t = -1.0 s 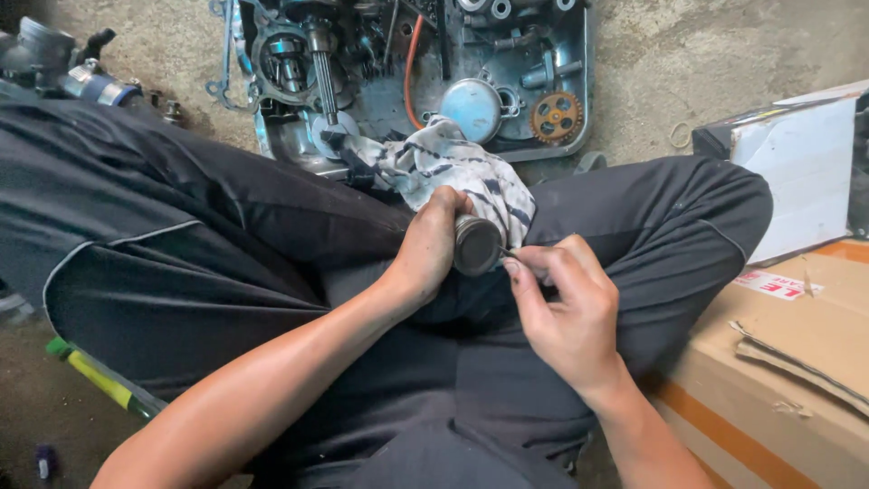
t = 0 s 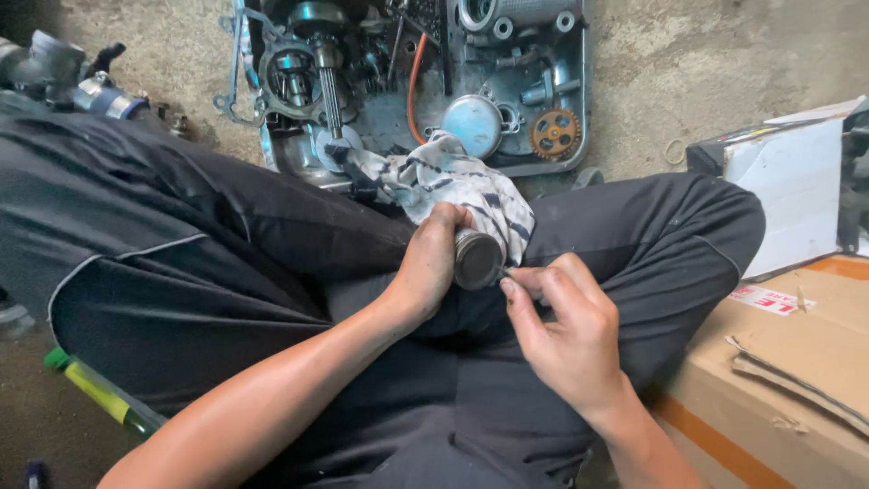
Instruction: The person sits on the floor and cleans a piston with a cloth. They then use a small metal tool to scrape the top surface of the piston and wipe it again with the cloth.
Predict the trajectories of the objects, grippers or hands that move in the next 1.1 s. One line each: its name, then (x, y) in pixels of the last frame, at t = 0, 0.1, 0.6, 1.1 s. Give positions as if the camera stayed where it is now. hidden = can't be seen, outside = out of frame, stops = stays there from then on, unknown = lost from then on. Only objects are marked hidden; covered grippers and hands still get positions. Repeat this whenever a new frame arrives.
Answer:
small metal scraping tool: (509, 273) (497, 282) stops

